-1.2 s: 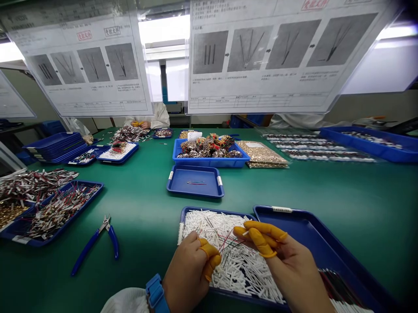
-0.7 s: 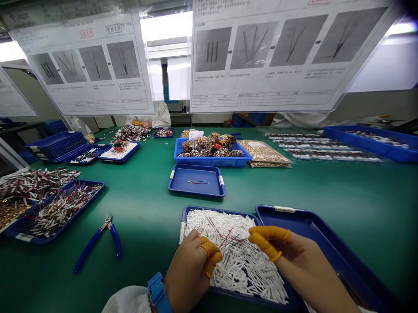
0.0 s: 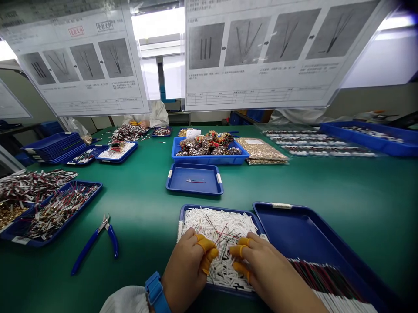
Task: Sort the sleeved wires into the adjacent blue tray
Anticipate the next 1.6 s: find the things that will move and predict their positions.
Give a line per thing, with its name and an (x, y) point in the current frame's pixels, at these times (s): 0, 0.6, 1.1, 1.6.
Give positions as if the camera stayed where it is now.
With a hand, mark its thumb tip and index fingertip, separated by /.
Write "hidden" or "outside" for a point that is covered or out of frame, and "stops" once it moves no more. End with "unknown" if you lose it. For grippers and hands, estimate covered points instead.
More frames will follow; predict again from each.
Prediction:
right hand: (238, 257)/(233, 262) (245, 226)/(241, 221) (241, 233)/(237, 227) (243, 232)/(239, 226)

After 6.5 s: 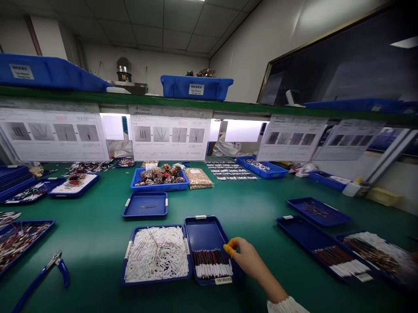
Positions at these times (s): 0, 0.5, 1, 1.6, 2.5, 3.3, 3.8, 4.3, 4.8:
red and black wire assembly with white sleeves: hidden hidden (164, 247) (159, 244) (154, 236) (160, 237) (161, 239) (158, 235) (156, 234)
right hand: (224, 242)/(224, 237) (222, 250)/(222, 245) (169, 242)/(170, 237) (168, 244)/(165, 242) (159, 233)/(161, 231) (167, 230)/(169, 227) (171, 227)/(171, 226) (179, 235)/(182, 234) (172, 242)/(170, 241)

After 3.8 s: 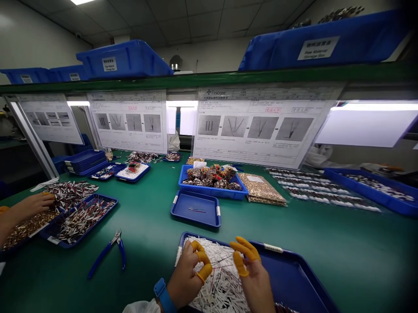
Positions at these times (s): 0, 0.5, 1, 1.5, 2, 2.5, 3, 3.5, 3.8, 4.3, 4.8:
red and black wire assembly with white sleeves: (220, 261) (216, 254) (212, 250) (215, 257) (215, 257) (218, 259) (219, 262) (218, 262) (216, 264) stops
left hand: (210, 266)/(210, 267) (207, 262)/(208, 264) (206, 258)/(205, 263) (207, 263)/(208, 268) (208, 264)/(208, 268) (210, 268)/(210, 272) (209, 270)/(211, 274) (211, 276)/(213, 278) (212, 276)/(213, 278) (222, 276)/(218, 276) (219, 268)/(218, 277)
right hand: (235, 251)/(232, 246) (242, 262)/(244, 261) (231, 268)/(226, 263) (231, 258)/(231, 249) (228, 255)/(232, 248) (237, 251)/(240, 249) (235, 252)/(231, 245) (233, 252)/(226, 246) (226, 254)/(223, 248) (219, 255)/(222, 241) (216, 259)/(214, 245)

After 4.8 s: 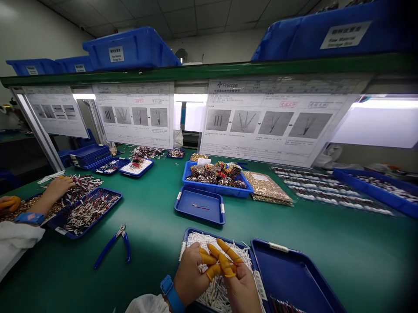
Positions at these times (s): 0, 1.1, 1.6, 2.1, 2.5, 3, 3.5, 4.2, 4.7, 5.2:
red and black wire assembly with white sleeves: (217, 260) (217, 260) (223, 264) (288, 305) outside outside hidden hidden hidden hidden
red and black wire assembly with white sleeves: hidden hidden hidden hidden (223, 265) (226, 267) (226, 255) (231, 266) (235, 274) (229, 261)
left hand: (224, 265)/(223, 273) (227, 275)/(220, 274) (229, 271)/(220, 280) (218, 275)/(224, 262) (210, 270)/(218, 269) (209, 269)/(219, 268) (218, 259)/(218, 256) (224, 270)/(224, 270) (224, 280)/(227, 286) (220, 268)/(224, 274)
right hand: (222, 256)/(219, 242) (218, 263)/(222, 258) (223, 261)/(223, 261) (281, 283)/(284, 290) (295, 309)/outside (314, 311)/outside (278, 278)/(274, 276) (234, 252)/(234, 257) (236, 255)/(236, 257) (239, 258)/(238, 260)

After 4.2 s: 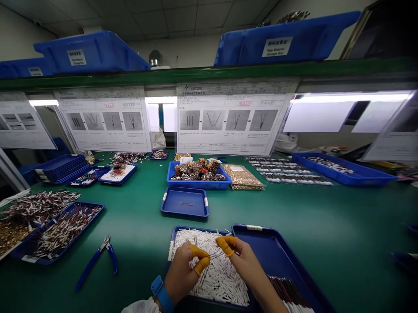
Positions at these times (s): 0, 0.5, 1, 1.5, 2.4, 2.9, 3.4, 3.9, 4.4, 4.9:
red and black wire assembly with white sleeves: (214, 254) (218, 260) (212, 250) (212, 245) (206, 248) (207, 245) (209, 244) (208, 244) (209, 244) (213, 245)
left hand: (209, 259)/(209, 259) (209, 268)/(212, 273) (205, 258)/(208, 263) (203, 254)/(206, 256) (196, 253)/(202, 254) (197, 256)/(202, 253) (197, 253)/(203, 251) (198, 252)/(203, 251) (199, 252)/(204, 252) (202, 255)/(207, 258)
right hand: (215, 241)/(216, 245) (217, 243)/(218, 245) (220, 245)/(220, 247) (222, 238)/(221, 244) (216, 254)/(216, 259) (206, 257)/(202, 255) (221, 237)/(223, 234) (223, 237)/(225, 233) (222, 238)/(223, 234) (226, 236)/(230, 235)

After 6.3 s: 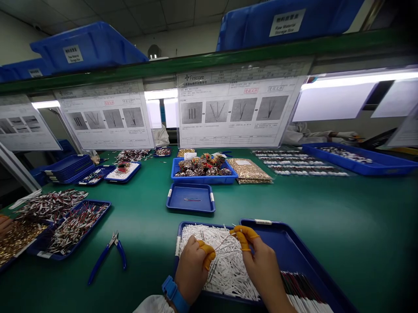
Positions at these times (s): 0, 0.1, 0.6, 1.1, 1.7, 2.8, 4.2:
red and black wire assembly with white sleeves: (223, 242) (223, 242) (223, 243) (221, 245) (216, 246) (211, 245) (305, 290)
left hand: (208, 253)/(216, 256) (208, 254)/(216, 256) (206, 254)/(215, 255) (207, 254)/(215, 254) (213, 254)/(219, 253) (207, 261)/(215, 266) (215, 253)/(213, 251)
right hand: (239, 237)/(235, 229) (240, 238)/(234, 229) (241, 238)/(234, 230) (231, 237)/(228, 225) (221, 238)/(224, 224) (210, 250)/(209, 236) (300, 265)/(297, 259)

